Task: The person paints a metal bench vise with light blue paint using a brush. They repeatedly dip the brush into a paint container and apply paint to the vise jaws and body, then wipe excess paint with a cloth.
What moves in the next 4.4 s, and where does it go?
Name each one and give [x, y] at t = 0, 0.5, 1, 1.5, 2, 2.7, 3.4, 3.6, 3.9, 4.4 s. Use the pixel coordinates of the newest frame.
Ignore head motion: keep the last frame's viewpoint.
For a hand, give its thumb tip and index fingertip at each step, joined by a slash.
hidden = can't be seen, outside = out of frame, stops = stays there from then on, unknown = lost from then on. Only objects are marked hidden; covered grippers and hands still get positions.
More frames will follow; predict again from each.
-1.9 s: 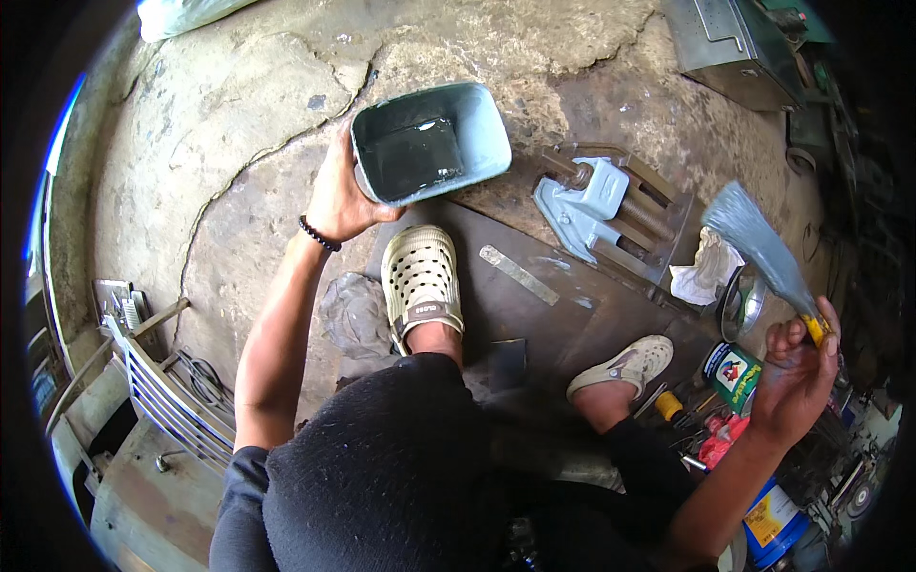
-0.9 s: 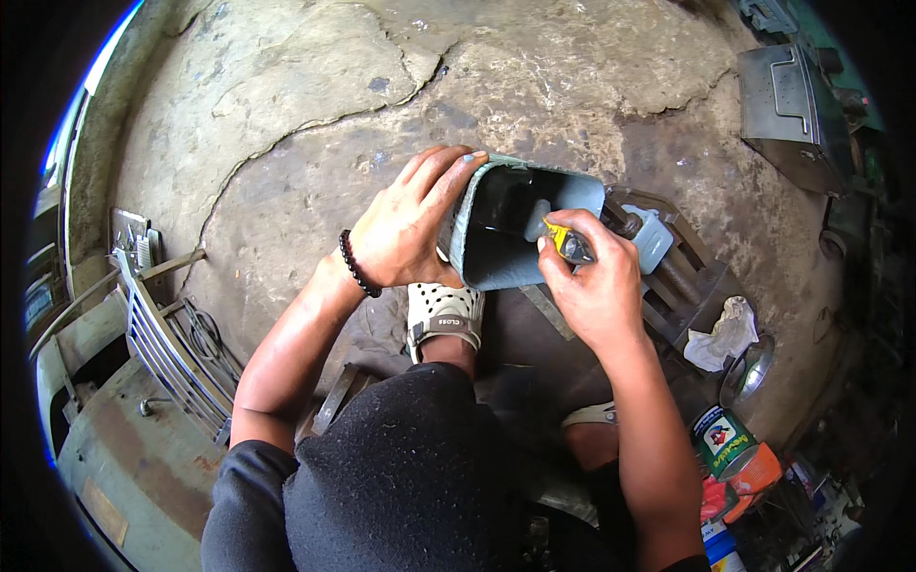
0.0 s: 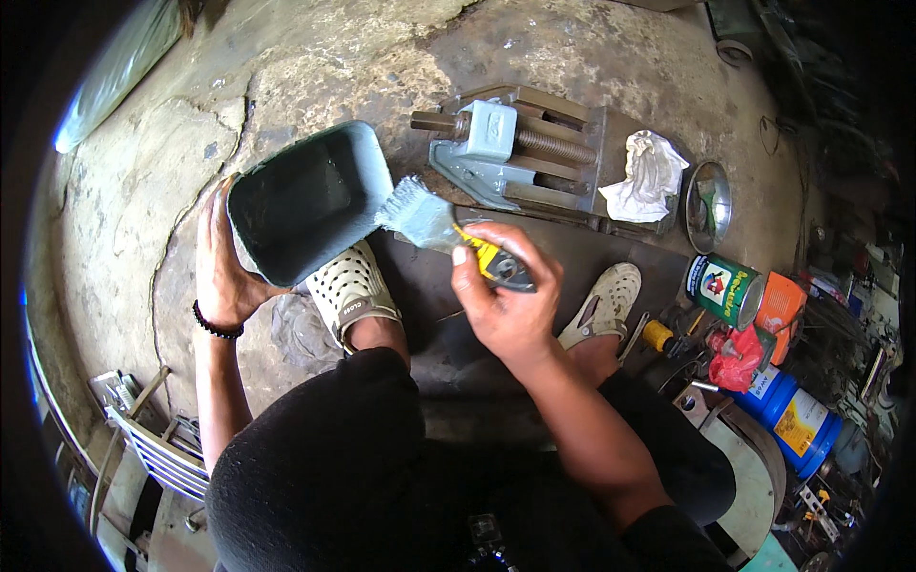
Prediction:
dark green rectangular paint container: [308, 203] [281, 172] [265, 173] stops
paintbrush with yellow and black handle: [455, 233] [499, 257] [528, 240] [617, 249] [507, 228] [600, 252] [519, 250] [563, 249] [595, 256] [528, 240]
left hand: [294, 281]/[224, 184] [290, 232]/[230, 183] [274, 221]/[229, 197] [231, 271]/[186, 255] unknown
right hand: [461, 248]/[471, 227] [562, 278]/[543, 264] [565, 252]/[554, 244] [631, 257]/[626, 257] [496, 228]/[513, 233] [598, 255]/[600, 252] [513, 266]/[517, 247] [560, 262]/[560, 248] [594, 273]/[593, 261] [529, 271]/[526, 252]

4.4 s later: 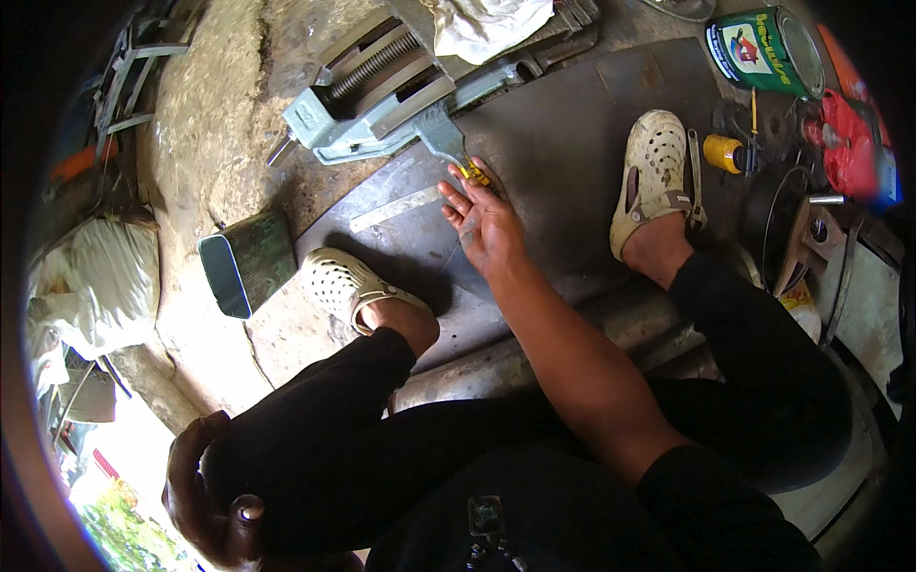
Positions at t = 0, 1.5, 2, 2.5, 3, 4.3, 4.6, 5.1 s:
paintbrush with yellow and black handle: [454, 150] [430, 163] [464, 137] [515, 113] [410, 161] [543, 92] stops
left hand: [243, 506]/[190, 411] outside/[210, 484] outside/[204, 484] outside/[193, 479] outside/[203, 485] outside/[206, 481] outside/[209, 482] outside/[202, 471]
right hand: [471, 178]/[472, 159] [447, 169]/[447, 157] [473, 149]/[478, 135] [524, 119]/[529, 110] [424, 164]/[428, 154] [562, 97]/[562, 91] [572, 97]/[570, 92] [560, 96]/[561, 92]

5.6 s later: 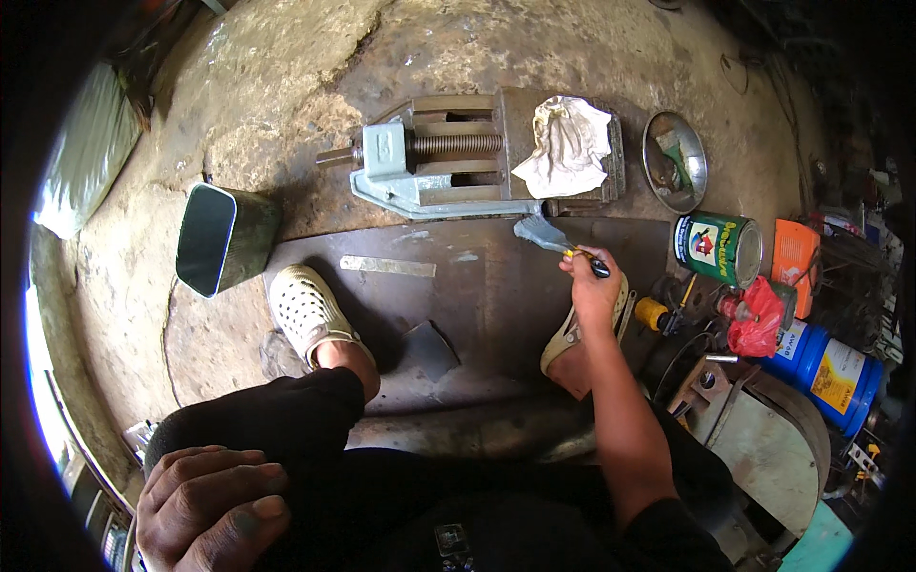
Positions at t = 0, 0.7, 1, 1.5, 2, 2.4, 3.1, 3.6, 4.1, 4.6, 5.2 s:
paintbrush with yellow and black handle: [561, 246] [675, 295] [601, 260] [588, 255] [601, 235] [606, 238] [577, 234] [584, 236] [594, 238] [631, 228] [632, 228]
left hand: outside/[263, 499] outside/[274, 532] [341, 562]/[244, 461] [244, 443]/[235, 363] [263, 415]/[253, 337] [270, 408]/[256, 334] [297, 433]/[283, 345] [296, 437]/[273, 351] [291, 436]/[268, 353] [278, 422]/[270, 343] [246, 372]/[243, 308]
right hand: [576, 253]/[574, 249] [713, 311]/[703, 289] [627, 271]/[622, 256] [598, 264]/[594, 253] [614, 245]/[611, 235] [602, 250]/[611, 239] [574, 249]/[583, 237] [583, 253]/[591, 243] [594, 249]/[602, 240] [629, 233]/[634, 228] [629, 236]/[634, 227]

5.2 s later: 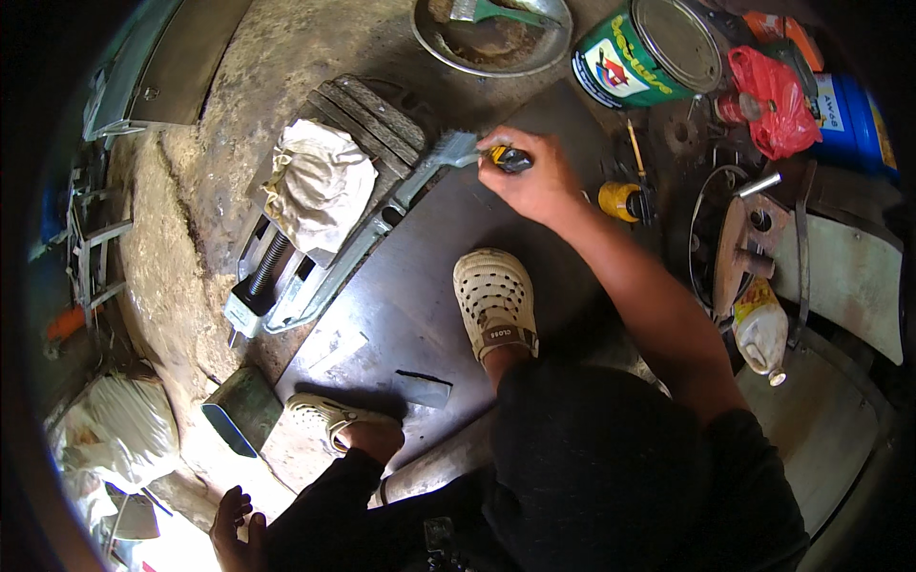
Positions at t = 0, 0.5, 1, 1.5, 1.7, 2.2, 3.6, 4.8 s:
paintbrush with yellow and black handle: [481, 153] [455, 212] [451, 211] [470, 197] [442, 235] [463, 199] [508, 163] [472, 107]
left hand: [253, 517]/[236, 487] [239, 499]/[225, 476] [245, 494]/[231, 473] [244, 497]/[232, 477] [243, 496]/[231, 477] [244, 496]/[231, 477] [246, 500]/[232, 478] [240, 492]/[226, 470]
right hand: [485, 164]/[484, 148] [450, 233]/[452, 206] [453, 234]/[444, 211] [473, 217]/[468, 194] [449, 249]/[442, 227] [465, 219]/[463, 196] [512, 192]/[514, 165] [476, 123]/[474, 113]

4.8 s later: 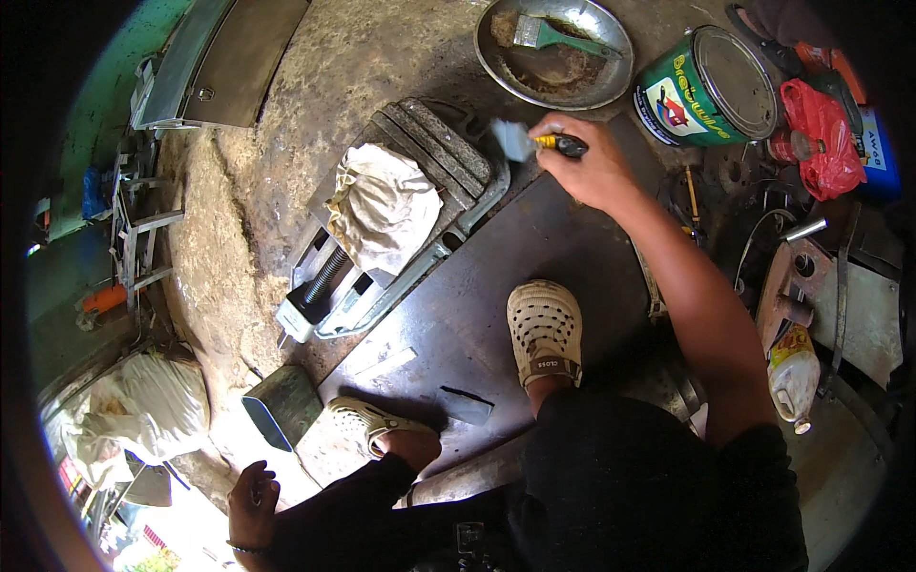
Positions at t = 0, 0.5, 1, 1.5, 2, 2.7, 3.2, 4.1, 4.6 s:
paintbrush with yellow and black handle: [537, 142] [526, 133] [526, 142] [526, 125] [514, 227] [513, 213] [516, 222] [546, 156] [544, 185]
left hand: [274, 485]/[263, 462] [274, 491]/[263, 468] [273, 494]/[263, 471] [274, 496]/[264, 475] [273, 497]/[262, 475] [273, 498]/[262, 476] [274, 500]/[262, 480] [271, 499]/[259, 483] [269, 485]/[258, 467]
right hand: [540, 159]/[538, 147] [524, 140]/[524, 130] [524, 143]/[523, 138] [520, 128]/[524, 125] [516, 231]/[521, 227] [512, 218]/[516, 209] [512, 233]/[519, 221] [550, 167]/[550, 152] [538, 193]/[543, 180]

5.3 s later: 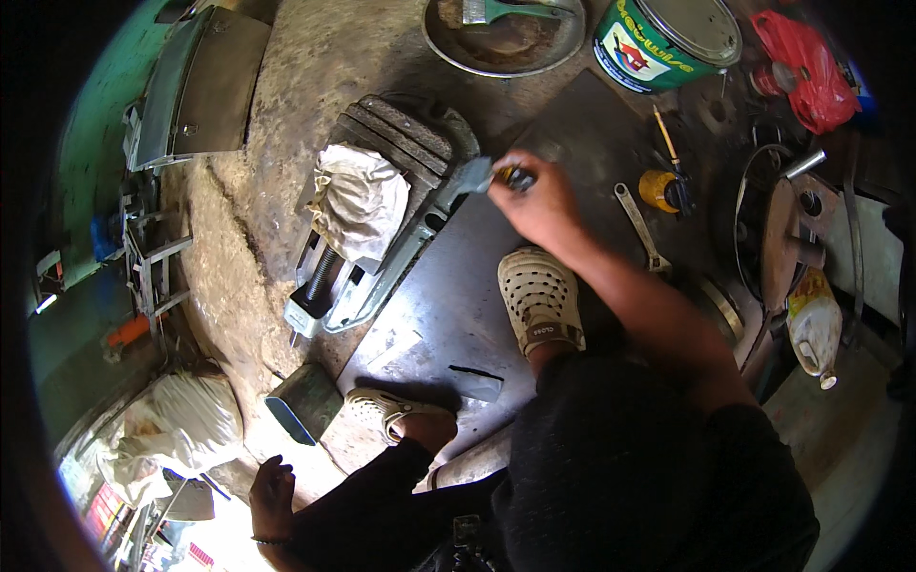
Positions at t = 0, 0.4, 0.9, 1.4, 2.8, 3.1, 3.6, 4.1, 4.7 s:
dark green rectangular paint container: [303, 405] [303, 405] [303, 405] [303, 405] [303, 405] [306, 406] [298, 397] [283, 412] [282, 415]
paintbrush with yellow and black handle: [491, 174] [524, 131] [556, 108] [573, 109] [181, 344] [186, 344] [228, 337] [261, 415] [269, 410]
left hand: [289, 476]/[280, 458] [292, 478]/[280, 459] [312, 498]/[289, 470] [371, 277]/[344, 235] [340, 435]/[295, 446] [339, 422]/[301, 433] [328, 415]/[288, 423] [321, 431]/[265, 433] [315, 434]/[259, 431]
right hand: [489, 184]/[494, 175] [530, 153]/[534, 130] [573, 129]/[575, 107] [601, 140]/[603, 115] [162, 377]/[162, 345] [163, 376]/[162, 347] [211, 363]/[204, 338] [262, 416]/[254, 412] [270, 411]/[264, 407]

